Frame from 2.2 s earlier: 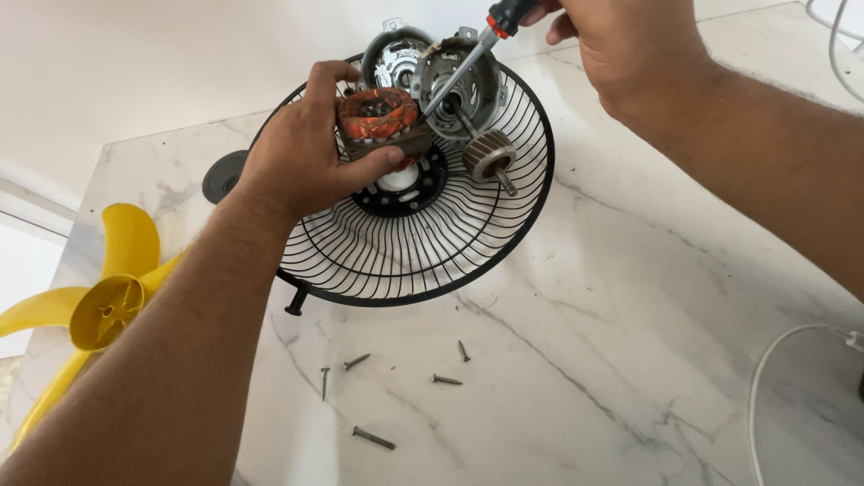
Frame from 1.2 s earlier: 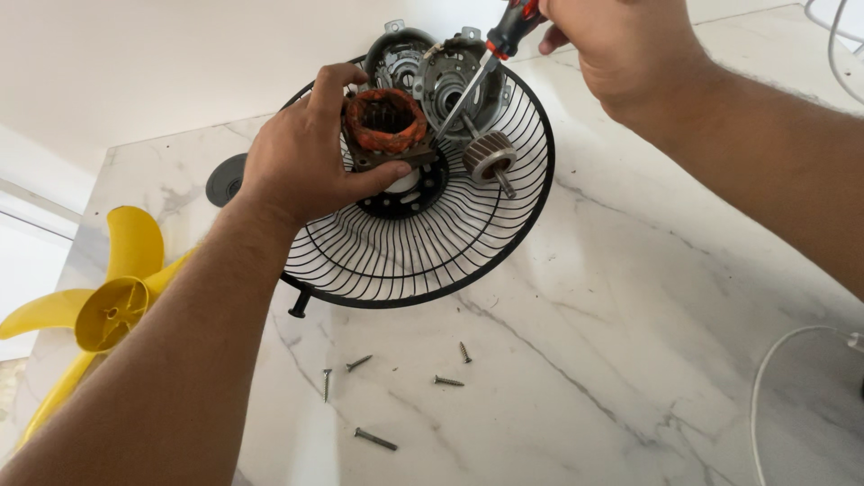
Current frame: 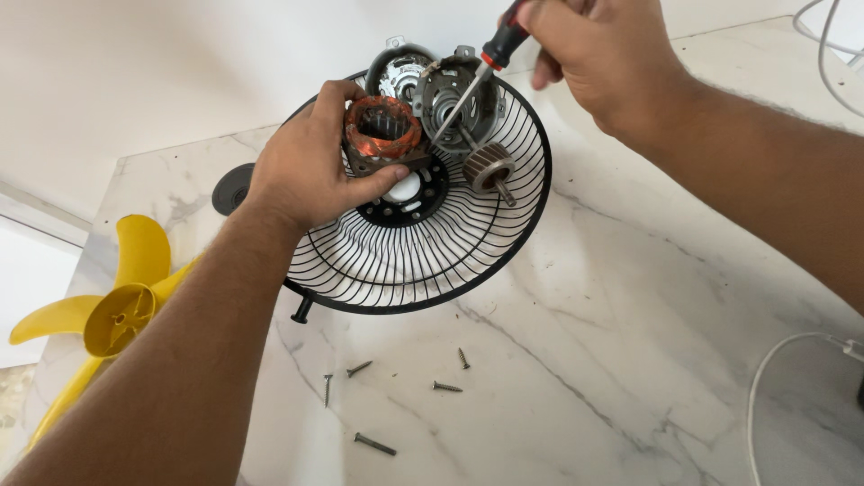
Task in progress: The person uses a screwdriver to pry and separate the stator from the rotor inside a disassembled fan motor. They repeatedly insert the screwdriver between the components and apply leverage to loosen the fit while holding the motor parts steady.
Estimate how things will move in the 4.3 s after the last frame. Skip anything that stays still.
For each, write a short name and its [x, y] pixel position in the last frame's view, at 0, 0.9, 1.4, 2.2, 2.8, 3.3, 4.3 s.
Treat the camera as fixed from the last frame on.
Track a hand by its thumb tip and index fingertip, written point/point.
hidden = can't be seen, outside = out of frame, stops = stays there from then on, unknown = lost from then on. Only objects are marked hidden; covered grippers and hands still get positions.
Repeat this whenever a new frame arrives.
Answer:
left hand: [398, 178]/[351, 92] [402, 178]/[351, 95] [402, 177]/[352, 93] [407, 177]/[361, 94] [410, 180]/[365, 99] [405, 181]/[361, 98] [407, 182]/[356, 114]
right hand: [526, 8]/[520, 23] [535, 1]/[532, 20] outside/[529, 14] [534, 8]/outside [524, 43]/outside [514, 18]/outside [515, 1]/outside

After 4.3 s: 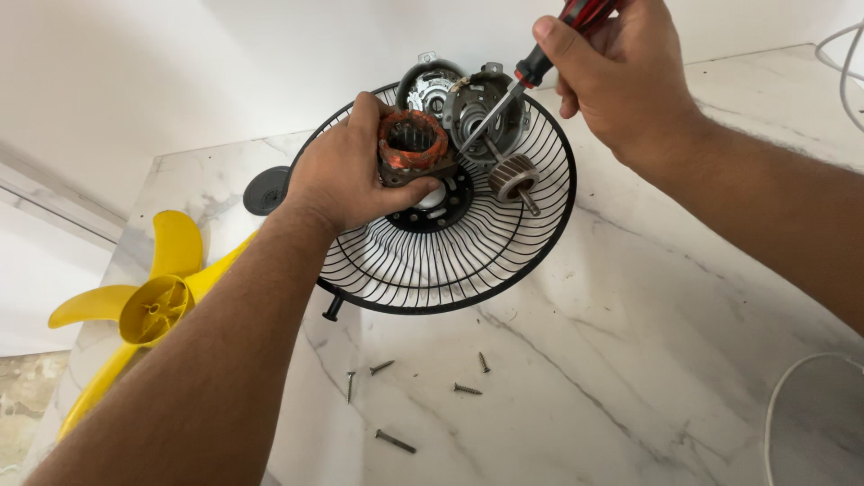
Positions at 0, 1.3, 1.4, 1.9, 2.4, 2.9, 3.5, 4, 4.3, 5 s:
right hand: [544, 22]/[563, 12] [550, 26]/[568, 31] [556, 30]/[567, 16] [560, 6]/[566, 18] [559, 26]/[564, 22] [549, 29]/[557, 22] [554, 24]/[557, 28] [558, 36]/[560, 19] [543, 38]/[555, 24] [544, 43]/[552, 33]

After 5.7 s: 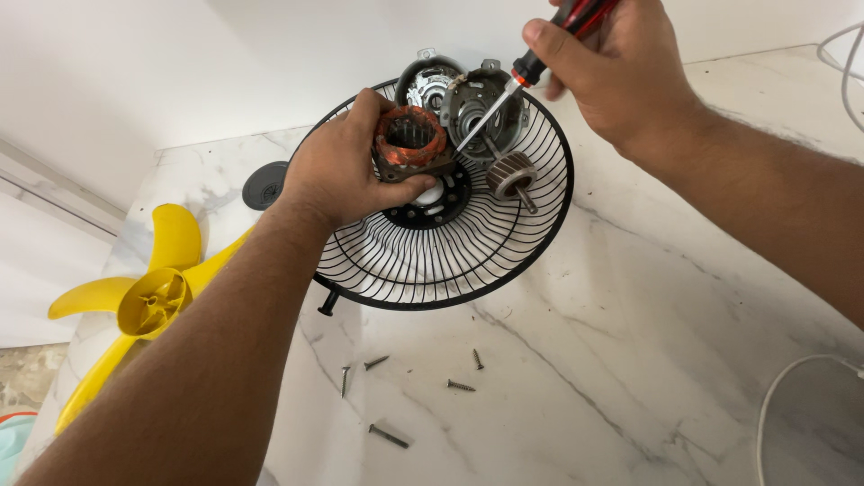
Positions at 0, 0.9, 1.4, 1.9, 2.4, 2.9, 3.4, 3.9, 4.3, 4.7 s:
left hand: [429, 188]/[387, 119] [427, 184]/[391, 115] [427, 186]/[389, 115] [426, 188]/[387, 118] [429, 194]/[381, 124] [429, 196]/[381, 123] [434, 207]/[385, 128] [429, 195]/[383, 133] [435, 188]/[378, 131] [432, 189]/[378, 141]
right hand: [548, 32]/[551, 28] [546, 30]/[546, 35] [553, 27]/[558, 18] [534, 25]/[565, 18] [550, 27]/[565, 13] [541, 31]/outside [544, 26]/[545, 6] [546, 25]/outside [532, 23]/outside [534, 35]/outside

